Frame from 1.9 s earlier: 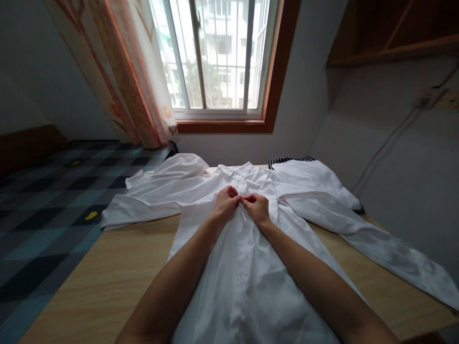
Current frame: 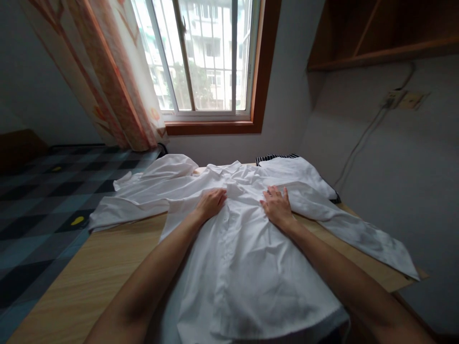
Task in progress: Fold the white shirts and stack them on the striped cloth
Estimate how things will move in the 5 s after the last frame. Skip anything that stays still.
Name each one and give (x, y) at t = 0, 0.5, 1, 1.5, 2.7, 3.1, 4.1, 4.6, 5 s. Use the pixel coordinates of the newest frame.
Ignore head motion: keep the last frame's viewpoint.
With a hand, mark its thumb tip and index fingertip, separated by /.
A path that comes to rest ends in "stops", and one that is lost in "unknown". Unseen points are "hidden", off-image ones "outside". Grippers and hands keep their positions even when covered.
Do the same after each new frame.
white long-sleeved button shirt: (240, 229) (243, 229) (236, 227) (234, 223) (223, 222) (223, 216) (230, 217) (225, 220) (229, 224)
left hand: (225, 199)/(228, 198) (225, 232)/(224, 222) (184, 185)/(175, 178) (164, 182)/(160, 183) (158, 173)/(156, 178) (158, 162)/(154, 160) (222, 216)/(222, 210) (214, 204)/(218, 200) (223, 221)/(222, 221)
right hand: (264, 200)/(264, 193) (291, 219)/(284, 217) (287, 179)/(292, 170) (280, 175)/(284, 171) (256, 162)/(256, 163) (267, 156)/(266, 153) (238, 223)/(241, 216) (231, 217)/(229, 211) (240, 223)/(240, 227)

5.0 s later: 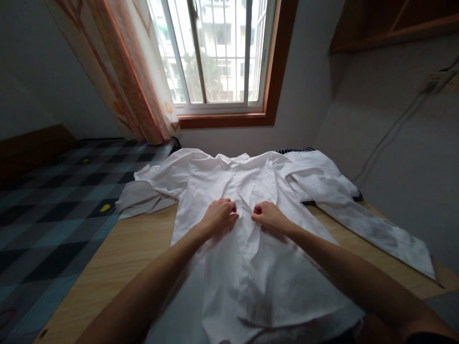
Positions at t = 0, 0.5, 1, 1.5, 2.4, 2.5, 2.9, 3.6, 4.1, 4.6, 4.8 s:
white long-sleeved button shirt: (242, 216) (244, 217) (243, 217) (243, 215) (242, 214) (242, 214) (242, 214) (242, 214) (243, 215) (242, 213) (241, 205)
left hand: (237, 213)/(236, 213) (240, 216)/(239, 217) (239, 212)/(240, 216) (243, 213)/(242, 217) (238, 212)/(241, 213) (238, 212)/(241, 211) (239, 212)/(238, 212) (241, 209)/(235, 209) (211, 207)/(203, 202) (178, 213)/(176, 217) (178, 205)/(175, 209)
right hand: (254, 216)/(254, 219) (250, 217)/(243, 217) (246, 216)/(240, 213) (246, 213)/(242, 214) (241, 213)/(241, 216) (241, 212)/(242, 215) (242, 210)/(242, 213) (243, 209)/(244, 214) (288, 200)/(294, 189) (310, 205)/(312, 206) (313, 198)/(314, 200)

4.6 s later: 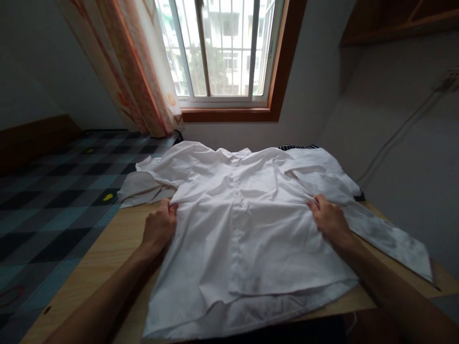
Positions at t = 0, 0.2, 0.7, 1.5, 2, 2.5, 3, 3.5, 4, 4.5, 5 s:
white long-sleeved button shirt: (240, 207) (240, 199) (237, 202) (239, 216) (239, 213) (232, 209) (240, 177) (240, 186) stops
left hand: (176, 204)/(174, 208) (176, 196)/(174, 200) (215, 268)/(219, 244) (212, 308)/(215, 315) (185, 203)/(179, 207) (183, 190)/(181, 194) (183, 168)/(179, 172) (222, 199)/(224, 196) (235, 209)/(236, 211) (236, 207)/(238, 209) (239, 207)/(240, 211)
right hand: (309, 202)/(311, 203) (312, 196)/(314, 198) (283, 275)/(275, 251) (333, 295)/(322, 288) (295, 186)/(299, 184) (286, 192)/(291, 193) (299, 155)/(301, 157) (255, 193)/(259, 192) (242, 212)/(243, 209) (245, 207)/(247, 208) (250, 203)/(249, 207)

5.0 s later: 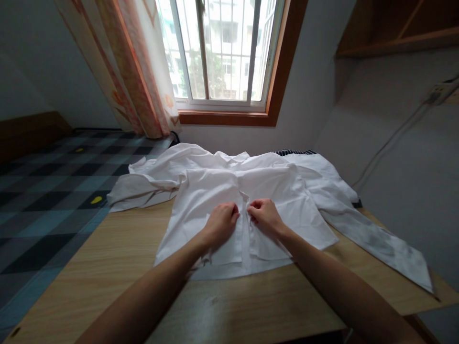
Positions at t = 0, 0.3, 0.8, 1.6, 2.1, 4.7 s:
white long-sleeved button shirt: (241, 191) (241, 191) (241, 191) (241, 191) (240, 191) (234, 204)
right hand: (249, 210)/(247, 214) (246, 215)/(243, 216) (246, 216)/(241, 216) (241, 214)/(241, 217) (241, 211)/(242, 215) (266, 167)/(266, 159)

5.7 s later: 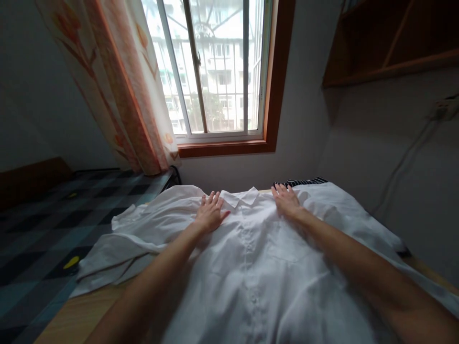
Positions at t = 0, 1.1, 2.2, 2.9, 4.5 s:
white long-sleeved button shirt: (250, 263) (261, 278) (260, 281) (260, 298) (260, 290)
left hand: (229, 212)/(224, 200) (279, 244)/(272, 223) (304, 256)/(301, 232) (324, 286)/(313, 257) (273, 325)/(260, 286)
right hand: (272, 200)/(270, 190) (397, 279)/(383, 266) (388, 301)/(380, 261) (454, 288)/(452, 271) (339, 223)/(328, 216)

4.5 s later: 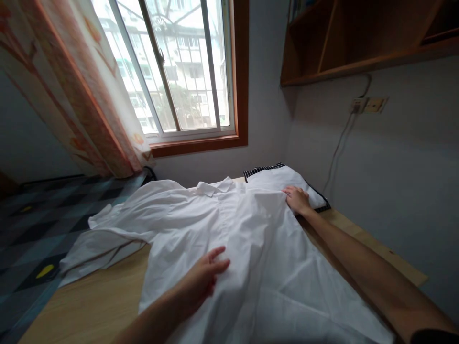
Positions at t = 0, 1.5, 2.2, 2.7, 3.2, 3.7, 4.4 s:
white long-sleeved button shirt: (229, 250) (228, 243) (235, 244) (232, 243) (228, 244) (228, 243) (227, 240)
right hand: (288, 195)/(282, 192) (284, 198)/(268, 186) (291, 189)/(288, 188) (250, 212)/(246, 200) (266, 184)/(267, 185) (268, 176)/(270, 180) (244, 202)/(244, 190)

